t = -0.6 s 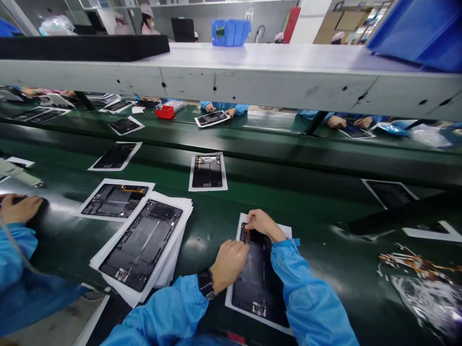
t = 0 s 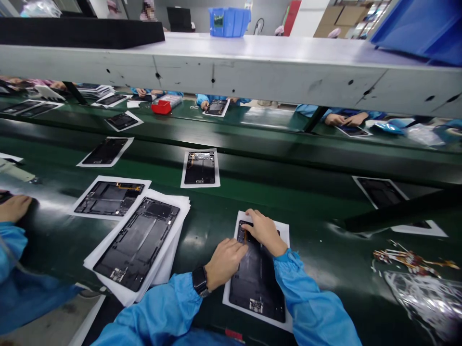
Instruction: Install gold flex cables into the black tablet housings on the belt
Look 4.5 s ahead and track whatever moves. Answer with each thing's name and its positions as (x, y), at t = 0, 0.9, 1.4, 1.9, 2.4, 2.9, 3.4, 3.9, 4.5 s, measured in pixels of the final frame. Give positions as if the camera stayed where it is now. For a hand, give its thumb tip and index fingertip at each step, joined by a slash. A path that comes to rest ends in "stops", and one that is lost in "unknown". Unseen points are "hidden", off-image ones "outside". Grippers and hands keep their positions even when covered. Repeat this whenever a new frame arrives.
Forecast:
small orange pry tool: hidden hidden hidden hidden (265, 264) (254, 259) (245, 258) (245, 258) (241, 254)
left hand: (243, 252)/(248, 250) (245, 255)/(249, 254) (245, 256)/(248, 255) (245, 260)/(250, 249) (242, 267)/(249, 253) (239, 263)/(244, 250) stops
right hand: (245, 225)/(247, 217) (247, 225)/(251, 217) (247, 225)/(251, 217) (270, 233)/(260, 229) (266, 262)/(266, 265) (253, 258)/(248, 257) (244, 257)/(241, 256) (243, 259)/(240, 257) (242, 255)/(241, 257)

